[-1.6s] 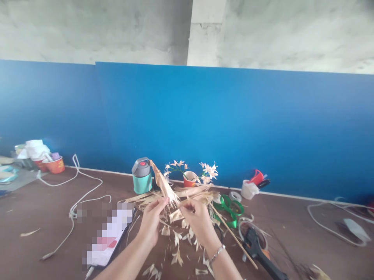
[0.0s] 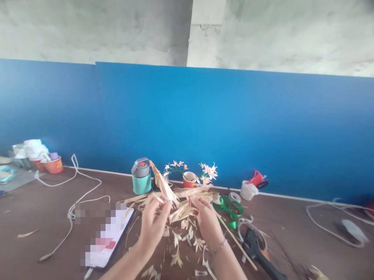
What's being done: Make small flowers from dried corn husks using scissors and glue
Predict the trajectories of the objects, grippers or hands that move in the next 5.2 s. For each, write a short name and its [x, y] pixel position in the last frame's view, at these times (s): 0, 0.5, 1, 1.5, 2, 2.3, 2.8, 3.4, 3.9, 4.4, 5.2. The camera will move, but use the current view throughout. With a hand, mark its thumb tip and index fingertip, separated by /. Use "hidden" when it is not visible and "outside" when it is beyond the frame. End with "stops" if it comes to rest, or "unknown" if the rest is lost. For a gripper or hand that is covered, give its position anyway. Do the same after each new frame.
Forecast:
small dried corn husk piece: [160, 200] [180, 207] [180, 207] [178, 208] [181, 209] [179, 208] [178, 207] [180, 210] [177, 207] [175, 206] [175, 210]
left hand: [169, 204]/[168, 213] [184, 210]/[180, 213] [184, 209]/[182, 217] [184, 210]/[184, 221] [186, 212]/[182, 220] [185, 213]/[182, 216] [184, 211]/[182, 218] [180, 209]/[179, 220] [178, 205]/[179, 210] [175, 204]/[176, 211] [174, 215]/[178, 222]
right hand: [191, 197]/[191, 205] [182, 201]/[183, 205] [182, 202]/[181, 208] [179, 206]/[181, 214] [183, 202]/[184, 209] [180, 205]/[181, 212] [180, 205]/[182, 212] [185, 201]/[183, 210] [179, 207]/[178, 209] [181, 210]/[177, 213] [179, 215]/[176, 220]

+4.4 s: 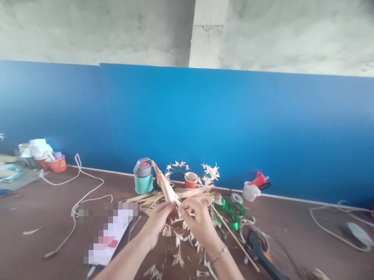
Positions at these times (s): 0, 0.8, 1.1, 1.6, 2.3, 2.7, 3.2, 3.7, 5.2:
left hand: [177, 204]/[177, 210] [176, 215]/[179, 222] [175, 216]/[175, 222] [174, 208]/[180, 210] [177, 215]/[187, 211] [175, 209]/[177, 214] [173, 206]/[177, 209] [177, 211]/[179, 211] [179, 211]/[179, 215]

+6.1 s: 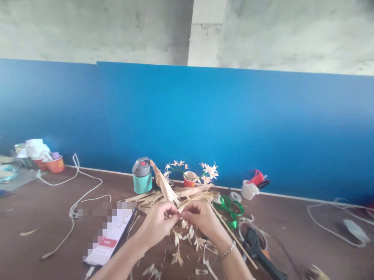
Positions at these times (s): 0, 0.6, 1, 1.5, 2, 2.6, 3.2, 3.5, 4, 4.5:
left hand: [176, 215]/[176, 221] [176, 211]/[176, 216] [181, 214]/[184, 206] [179, 214]/[181, 216] [179, 211]/[179, 219] [182, 212]/[184, 216] [182, 214]/[182, 219] [182, 214]/[181, 217] [178, 204]/[182, 213] [182, 212]/[180, 217]
right hand: [181, 215]/[183, 218] [184, 214]/[184, 219] [185, 217]/[184, 221] [187, 215]/[185, 220] [186, 212]/[183, 209] [184, 212]/[180, 209] [185, 207]/[183, 213] [186, 204]/[187, 213] [182, 208]/[182, 217] [182, 205]/[181, 214]

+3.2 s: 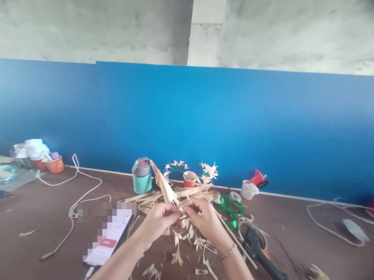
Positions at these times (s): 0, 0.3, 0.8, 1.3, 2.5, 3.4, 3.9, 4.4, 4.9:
left hand: [182, 214]/[182, 219] [182, 214]/[181, 217] [178, 204]/[182, 213] [182, 212]/[180, 217] [183, 208]/[181, 220] [182, 207]/[177, 220] [178, 204]/[182, 214] [181, 213]/[178, 220] [182, 214]/[178, 221]

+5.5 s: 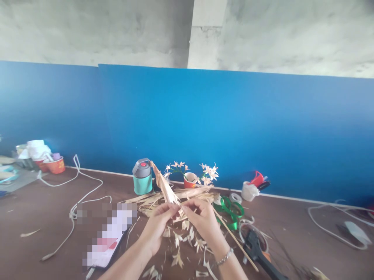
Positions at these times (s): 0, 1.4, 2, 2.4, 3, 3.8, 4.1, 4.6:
small dried corn husk piece: [180, 206] [180, 207] [183, 208] [181, 207] [180, 216] [180, 237] [180, 238] [185, 233]
left hand: [180, 206]/[177, 214] [184, 212]/[180, 220] [183, 211]/[180, 218] [185, 209]/[182, 220] [183, 217]/[184, 227] [181, 239]/[179, 249] stops
right hand: [184, 207]/[182, 209] [183, 208]/[182, 212] [187, 201]/[182, 204] [185, 203]/[185, 211] [184, 214]/[181, 218] [183, 235]/[187, 243] [182, 237]/[189, 244] [186, 234]/[188, 242]

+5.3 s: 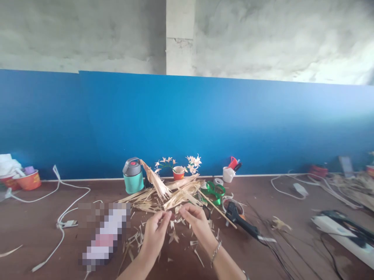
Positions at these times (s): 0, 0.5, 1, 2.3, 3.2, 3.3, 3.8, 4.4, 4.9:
small dried corn husk piece: [176, 210] [176, 214] [176, 219] [176, 217] [177, 217] [177, 219] [176, 213] stops
left hand: [172, 213]/[174, 219] [175, 217]/[176, 223] [172, 218]/[172, 225] [174, 219]/[173, 227] [172, 217]/[172, 224] [173, 217]/[173, 224] [174, 215]/[172, 220] [173, 213]/[172, 223] [180, 219]/[183, 224]
right hand: [181, 209]/[182, 218] [177, 215]/[177, 219] [182, 217]/[180, 220] [180, 217]/[178, 219] [183, 215]/[180, 216] [184, 213]/[180, 215] [181, 216]/[176, 218] [179, 213]/[176, 211] [179, 213]/[180, 219]

